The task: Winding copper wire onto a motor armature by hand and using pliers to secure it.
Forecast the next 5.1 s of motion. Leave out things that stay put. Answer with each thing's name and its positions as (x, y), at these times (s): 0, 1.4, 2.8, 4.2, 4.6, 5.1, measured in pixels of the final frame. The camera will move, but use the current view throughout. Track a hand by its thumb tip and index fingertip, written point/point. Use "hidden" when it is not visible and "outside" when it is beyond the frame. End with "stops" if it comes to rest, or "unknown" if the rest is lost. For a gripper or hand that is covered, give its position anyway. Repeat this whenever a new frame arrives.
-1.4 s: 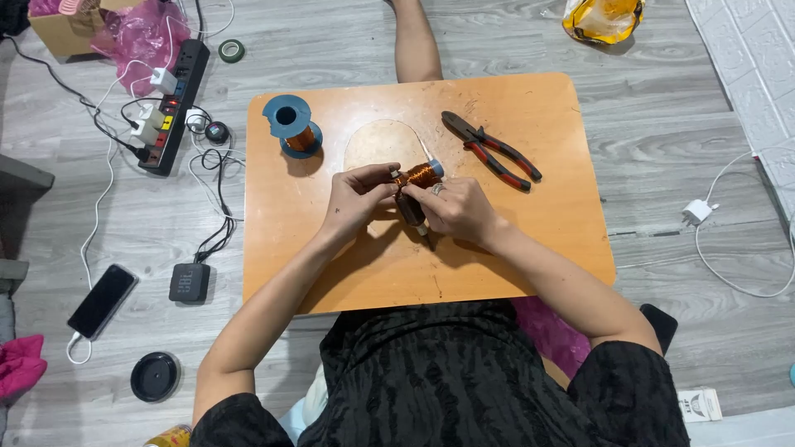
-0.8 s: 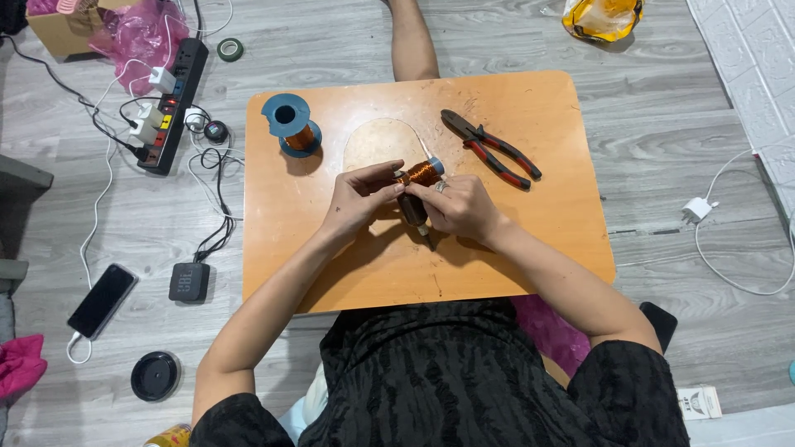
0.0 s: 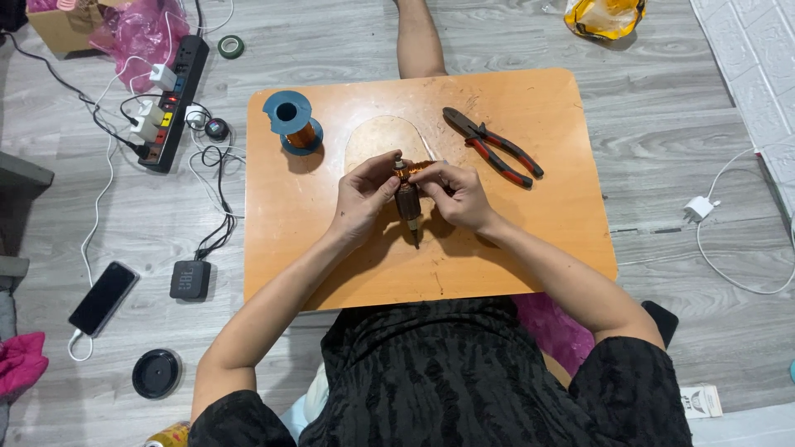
dark motor armature with copper windings: (407, 200) (394, 205) (400, 185) (399, 177) stops
left hand: (402, 179)/(400, 149) (388, 164)/(398, 169) (406, 195)/(404, 177) (411, 188)/(401, 170) (398, 176)/(405, 176) (403, 180)/(408, 177)
right hand: (419, 179)/(409, 179) (415, 183)/(399, 171) (422, 171)/(413, 160) stops

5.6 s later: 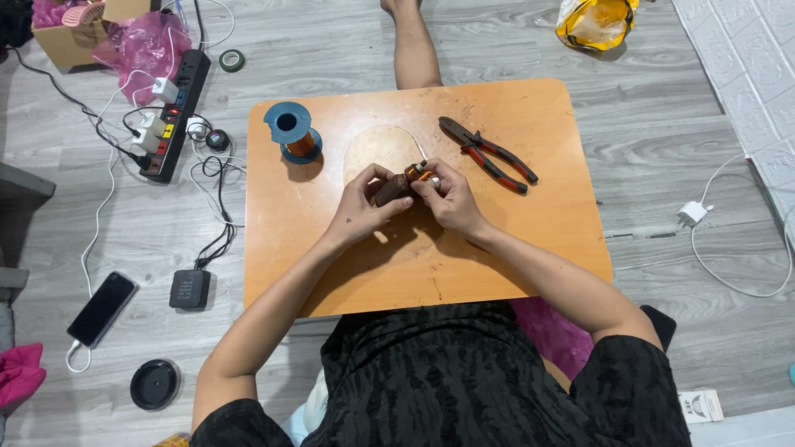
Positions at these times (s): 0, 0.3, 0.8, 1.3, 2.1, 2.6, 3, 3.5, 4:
dark motor armature with copper windings: (395, 187) (401, 184) (397, 190) (406, 183) (397, 182) (402, 174) (403, 178) (407, 175) (400, 180)
left hand: (411, 207)/(395, 186) (403, 192)/(401, 176) (418, 204)/(405, 173) (396, 181)/(403, 170) (381, 182)/(381, 169) (348, 315)/(436, 255) (326, 358)/(433, 310) (279, 414)/(417, 395) (377, 167)/(385, 166)
right hand: (415, 184)/(413, 171) (416, 179)/(410, 168) (419, 181)/(417, 171) (423, 181)/(419, 174) (425, 173)/(424, 168) (422, 169)/(421, 164) (426, 170)/(423, 168) (429, 166)/(430, 163) (426, 171)/(423, 167)

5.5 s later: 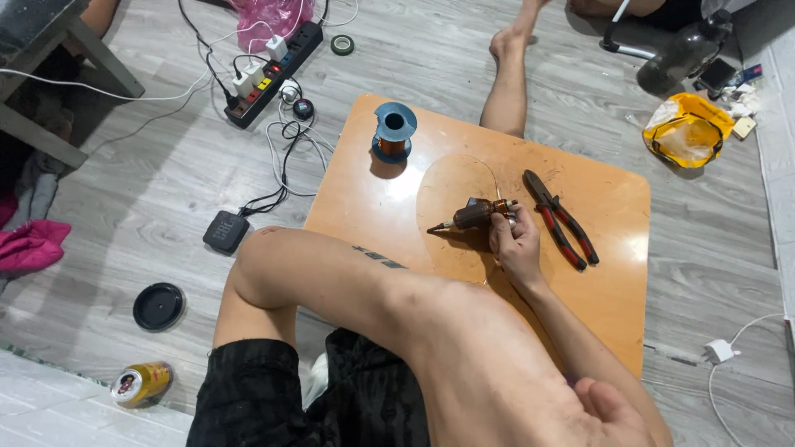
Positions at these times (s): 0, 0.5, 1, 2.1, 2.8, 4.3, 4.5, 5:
left hand: (541, 357)/(513, 333) (534, 311)/(538, 306) outside (470, 229)/(490, 198) (479, 239)/(488, 201) (476, 221)/(479, 207) (475, 219)/(482, 210) (479, 229)/(482, 205)

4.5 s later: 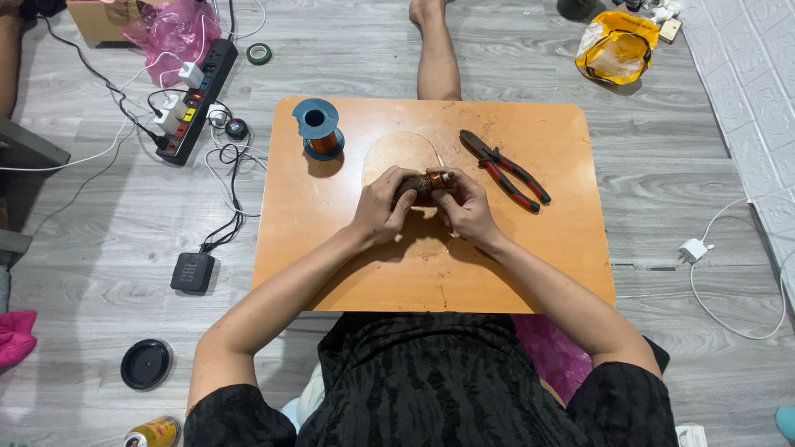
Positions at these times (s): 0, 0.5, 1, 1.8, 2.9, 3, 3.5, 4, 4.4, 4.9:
small copper wire spool with blue ends: (436, 185) (440, 184) (439, 183) (438, 184) (440, 178) (440, 178) (439, 178) (440, 177) (443, 170) (440, 169)
left hand: (417, 189)/(424, 178) (427, 197)/(422, 173) (410, 188)/(428, 172) (426, 197)/(420, 176) (398, 204)/(412, 161) (398, 203)/(412, 162) (409, 203)/(414, 163) (426, 197)/(431, 167) (425, 192)/(427, 170) (423, 197)/(422, 166)

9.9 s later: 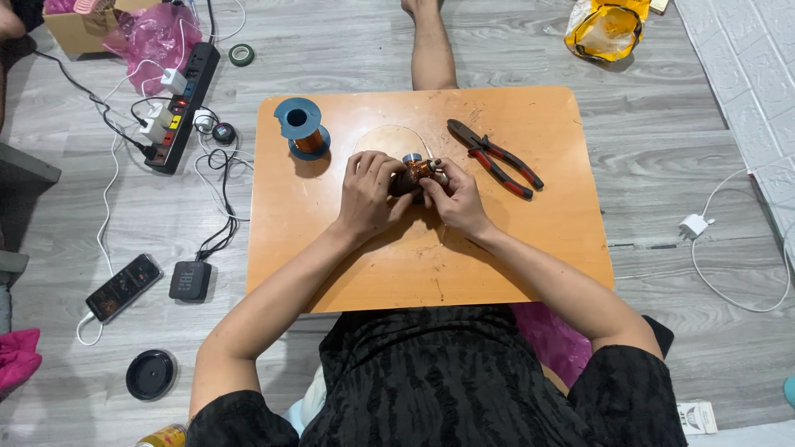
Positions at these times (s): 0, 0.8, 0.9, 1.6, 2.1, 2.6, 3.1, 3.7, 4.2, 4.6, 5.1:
small copper wire spool with blue ends: (415, 166) (419, 191) stops

